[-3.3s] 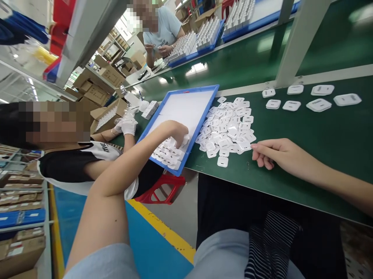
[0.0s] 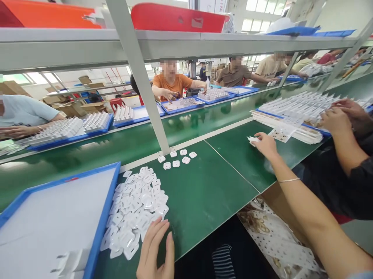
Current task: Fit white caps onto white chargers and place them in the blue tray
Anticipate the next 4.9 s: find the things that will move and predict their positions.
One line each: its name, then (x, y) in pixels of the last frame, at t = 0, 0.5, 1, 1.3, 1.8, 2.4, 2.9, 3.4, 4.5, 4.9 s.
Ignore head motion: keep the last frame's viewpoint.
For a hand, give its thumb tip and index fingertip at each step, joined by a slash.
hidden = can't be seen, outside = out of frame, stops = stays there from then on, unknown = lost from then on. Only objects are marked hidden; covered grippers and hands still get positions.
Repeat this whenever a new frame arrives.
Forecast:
white charger: (254, 141) (197, 156) (199, 160) (184, 186) outside (154, 248) (167, 218) (170, 219) (173, 219) (174, 219)
white square cap: hidden hidden hidden hidden hidden (173, 201) (170, 215) (173, 216) (176, 217) (177, 216)
right hand: (251, 142)/(252, 138) (199, 159)/(195, 152) (199, 165)/(195, 155) (181, 209)/(165, 190) (170, 203)/(169, 197) (174, 195)/(177, 198) (172, 210)/(177, 211) (173, 211)/(181, 212) (174, 214)/(183, 211) (176, 214)/(184, 211)

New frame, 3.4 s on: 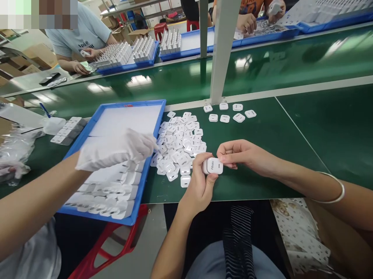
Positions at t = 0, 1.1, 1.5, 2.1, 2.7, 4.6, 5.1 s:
white charger: (210, 166) (213, 167) (213, 167) (202, 176) (105, 160) hidden hidden
white square cap: (215, 165) (218, 167) (218, 166) (202, 176) hidden hidden hidden
white charger: hidden hidden hidden hidden hidden outside (199, 188)
left hand: (214, 174)/(212, 156) (218, 176)/(216, 158) (226, 178)/(216, 158) (212, 177)/(210, 167) (117, 160)/(117, 156) (182, 191)/(188, 179) (214, 185)/(206, 178)
right hand: (218, 160)/(225, 164) (218, 164)/(228, 165) (219, 165)/(228, 165) (213, 160)/(218, 165) (217, 152)/(223, 163) (368, 105)/outside (211, 170)/(210, 162)

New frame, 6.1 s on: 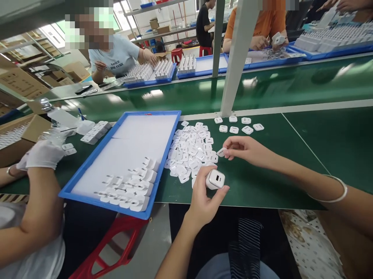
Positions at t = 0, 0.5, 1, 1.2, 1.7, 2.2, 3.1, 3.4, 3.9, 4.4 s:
white charger: (215, 180) (222, 172) (225, 172) (226, 173) (228, 175) (229, 176) (230, 176) (225, 182) (131, 168) (129, 173)
white square cap: (222, 152) (233, 166) (230, 171) (231, 172) (233, 175) (234, 175) (234, 175) (226, 182) hidden hidden
left hand: (225, 187)/(217, 169) (230, 180)/(225, 162) (235, 182)/(230, 164) (237, 183)/(231, 163) (240, 187)/(235, 166) (242, 188)/(237, 167) (242, 187)/(237, 167) (237, 190)/(235, 178) (133, 158)/(140, 164) (140, 171)/(137, 174)
right hand: (222, 152)/(224, 152) (235, 165)/(230, 162) (233, 170)/(228, 167) (232, 170)/(232, 162) (234, 173)/(236, 166) (235, 177)/(240, 165) (234, 177)/(242, 166) (230, 169)/(233, 170) (234, 157)/(242, 168) (233, 156)/(244, 169)

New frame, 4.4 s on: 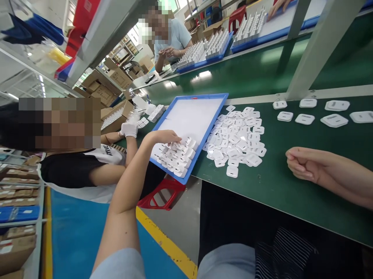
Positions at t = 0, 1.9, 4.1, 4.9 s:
white charger: (174, 144) (163, 149) hidden hidden
left hand: (182, 144)/(179, 146) (168, 149)/(167, 148) (264, 172)/(282, 169) (252, 177)/(253, 166)

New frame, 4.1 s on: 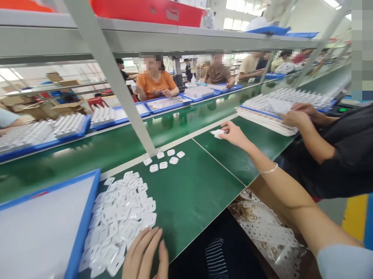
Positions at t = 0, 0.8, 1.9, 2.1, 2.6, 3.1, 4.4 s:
white charger: (219, 133) (146, 266) (143, 255) (144, 253) (147, 249) (152, 250) outside
white square cap: hidden (148, 190) (157, 215) (158, 235) (160, 241) (167, 243) outside
left hand: (166, 238)/(168, 227) (164, 253)/(155, 243) (165, 253)/(152, 236) (166, 252)/(152, 235) (168, 253)/(156, 233) (174, 258)/(162, 236) (137, 275)/outside
right hand: (220, 138)/(221, 128) (151, 194)/(149, 189) (159, 220)/(156, 213) (160, 239)/(153, 232) (163, 244)/(153, 239) (165, 250)/(164, 229) (158, 222)/(163, 234)

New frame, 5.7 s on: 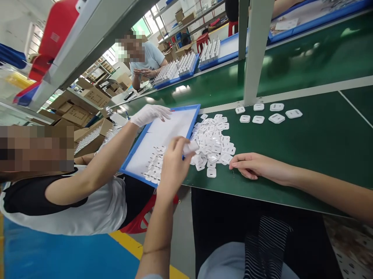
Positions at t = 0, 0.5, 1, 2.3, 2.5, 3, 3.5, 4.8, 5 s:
white charger: (190, 147) (180, 142) hidden (177, 139) stops
white square cap: hidden hidden hidden (226, 149) (228, 151) (225, 149) (230, 152) (230, 152) (233, 151)
white charger: hidden hidden hidden hidden hidden hidden outside (238, 145) (237, 146)
left hand: (194, 153)/(193, 145) (180, 140)/(180, 138) (178, 142)/(182, 148) (232, 152)/(226, 152) (238, 156)/(230, 152) (228, 144)/(226, 135) (229, 147)/(231, 146) (233, 160)/(238, 140) (239, 163)/(242, 141)
right hand: (230, 164)/(231, 171) (230, 165)/(232, 172) (230, 166)/(232, 172) (230, 152)/(231, 151) (230, 150)/(234, 154) (248, 145)/(245, 131) outside (235, 159)/(235, 152) (234, 159)/(235, 154)

